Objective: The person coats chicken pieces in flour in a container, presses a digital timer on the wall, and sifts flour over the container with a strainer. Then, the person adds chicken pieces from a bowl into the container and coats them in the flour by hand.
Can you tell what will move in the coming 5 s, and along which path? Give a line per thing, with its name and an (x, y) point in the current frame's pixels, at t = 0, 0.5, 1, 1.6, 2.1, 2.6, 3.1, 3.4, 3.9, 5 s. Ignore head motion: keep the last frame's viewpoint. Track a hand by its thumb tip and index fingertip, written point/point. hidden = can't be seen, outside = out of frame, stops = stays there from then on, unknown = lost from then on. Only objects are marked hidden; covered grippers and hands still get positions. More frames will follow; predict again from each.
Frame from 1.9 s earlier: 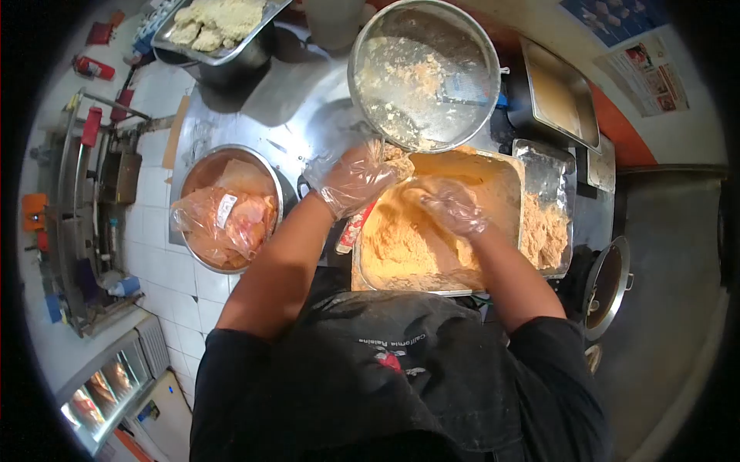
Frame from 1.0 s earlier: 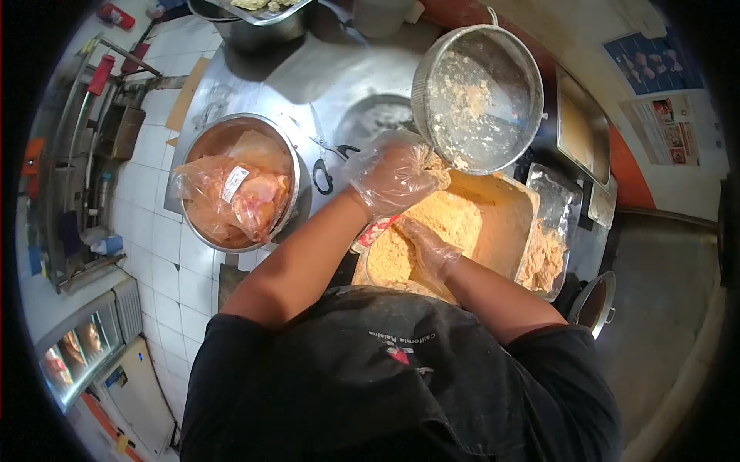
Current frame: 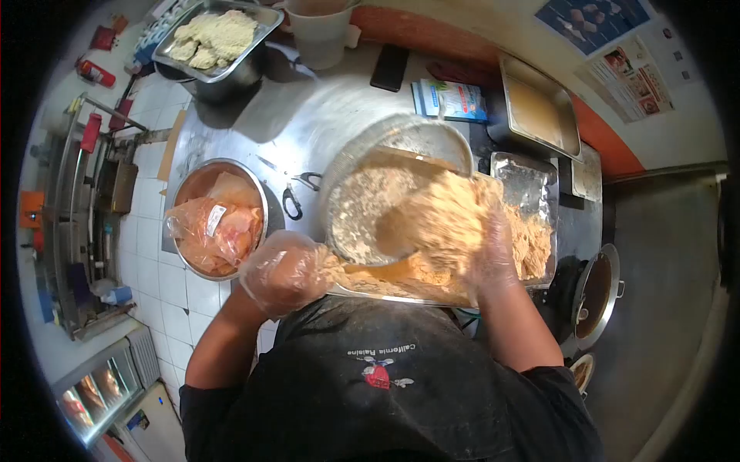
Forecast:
round metal mesh strainer: (397, 191) (429, 142) (431, 128) (426, 128) (359, 151) (422, 178) (429, 154) (427, 150) (428, 152) (406, 188)
left hand: (318, 280)/(316, 263) (356, 224)/(360, 205) (376, 204)/(375, 193) (375, 201)/(369, 189) (290, 248)/(288, 228) (341, 257)/(339, 223) (375, 226)/(363, 209) (368, 231)/(362, 209) (369, 231)/(357, 214) (336, 259)/(334, 225)
right hand: (483, 190)/(452, 187) (437, 246)/(440, 235) (362, 211)/(357, 202) (365, 229)/(354, 234) (451, 205)/(422, 207) (490, 245)/(485, 230) (415, 277)/(419, 269) (363, 266)/(370, 257) (344, 269)/(354, 250) (474, 258)/(474, 254)

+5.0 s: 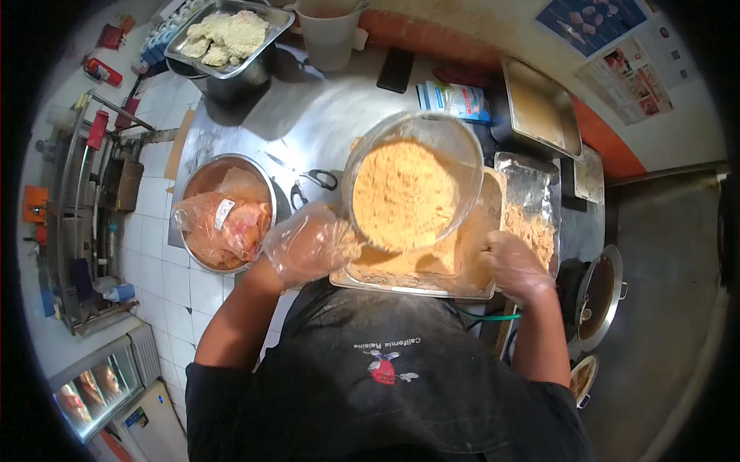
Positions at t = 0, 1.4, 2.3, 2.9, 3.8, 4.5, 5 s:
round metal mesh strainer: (413, 181) (419, 137) (415, 141) (414, 140) (386, 163) (402, 214) (436, 209)
left hand: (344, 251)/(343, 217) (377, 212)/(363, 208) (377, 215)/(362, 209) (378, 220)/(361, 205) (337, 260)/(330, 241) (359, 294)/(356, 293) (401, 310)/(388, 295)
right hand: (479, 252)/(479, 248) (365, 247)/(353, 234) (369, 261)/(372, 248) (345, 260)/(354, 254) (439, 269)/(424, 249) (468, 238)/(477, 223) (426, 270)/(413, 259)

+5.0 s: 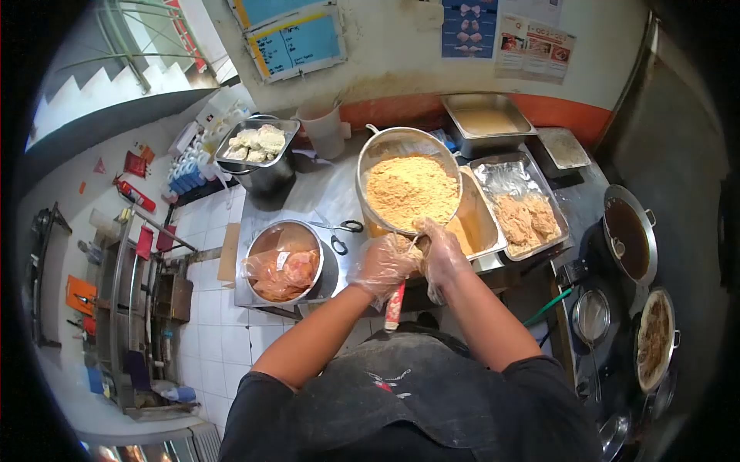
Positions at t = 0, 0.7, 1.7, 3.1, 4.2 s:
round metal mesh strainer: (408, 180) (409, 192) (439, 207) (446, 203) (448, 202)
left hand: (418, 257)/(408, 256) (409, 331)/(392, 312) (295, 394)/(290, 393) (288, 399)/(282, 396) (292, 401)/(287, 397)
right hand: (422, 222)/(414, 224) (417, 235)/(424, 233) (451, 251)/(464, 230) (447, 238)/(468, 217) (448, 249)/(461, 229)

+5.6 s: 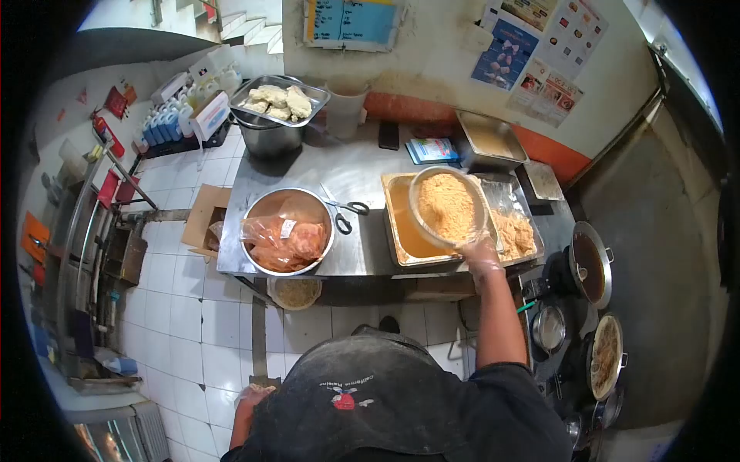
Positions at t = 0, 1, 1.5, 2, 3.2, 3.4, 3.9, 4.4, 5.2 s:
round metal mesh strainer: (447, 207) (460, 202) (462, 199) (447, 201) (443, 206) (444, 207) (451, 203) (464, 201) (446, 207)
left hand: (275, 395)/(269, 389) (269, 384)/(265, 391) (272, 389)/(266, 389) (269, 387)/(267, 386) stops

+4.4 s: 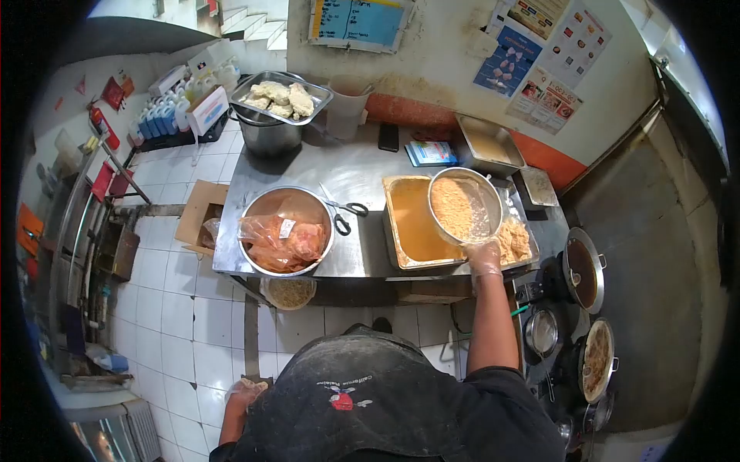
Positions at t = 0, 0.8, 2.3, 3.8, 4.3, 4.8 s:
round metal mesh strainer: (465, 206) (447, 211) (470, 205) (446, 209) (450, 209) (242, 305)
left hand: (263, 387)/(259, 392) (262, 386)/(258, 386) (264, 385)/(262, 386) (265, 389)/(266, 389) (265, 388)/(261, 390) (273, 408)/(269, 417)
right hand: (460, 247)/(470, 234) (463, 249)/(468, 242) (465, 250)/(472, 241) (461, 248)/(470, 231) (462, 249)/(468, 241) (297, 329)/(280, 283)

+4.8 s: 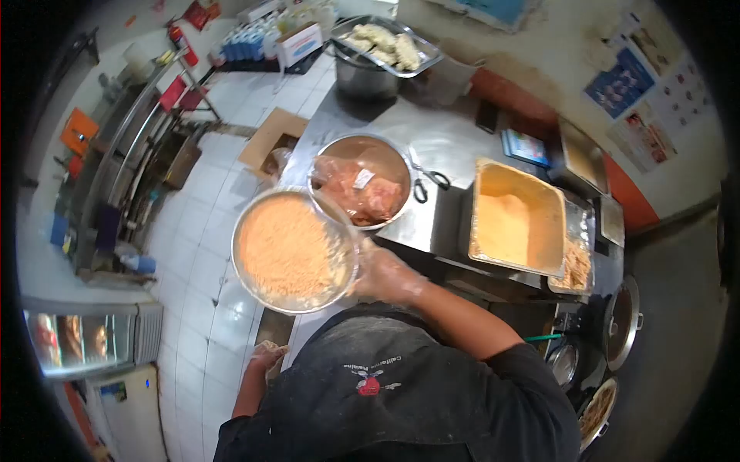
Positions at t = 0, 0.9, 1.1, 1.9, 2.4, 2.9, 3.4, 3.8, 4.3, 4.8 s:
clear plastic bag of raw chicken with a white label: (362, 191) (362, 191) (362, 191) (364, 191) (370, 181) (388, 166) (388, 171) (395, 168) (473, 173) (532, 239)
left hand: (287, 351)/(279, 358) (334, 415)/(323, 417) (325, 323)/(307, 321) (335, 157)/(309, 159) (359, 155)/(354, 155) (398, 134)/(398, 131) (383, 129)/(377, 101) (349, 173)/(348, 138) (476, 197)/(484, 154) (544, 233)/(541, 240)
right hand: (346, 290)/(343, 236) (376, 260)/(378, 252) (417, 290)/(417, 283) (498, 331)/(504, 329) (474, 311)/(471, 308) (370, 200)/(406, 141) (391, 193)/(402, 154) (400, 192)/(412, 157) (480, 187)/(499, 159) (554, 267)/(570, 226)

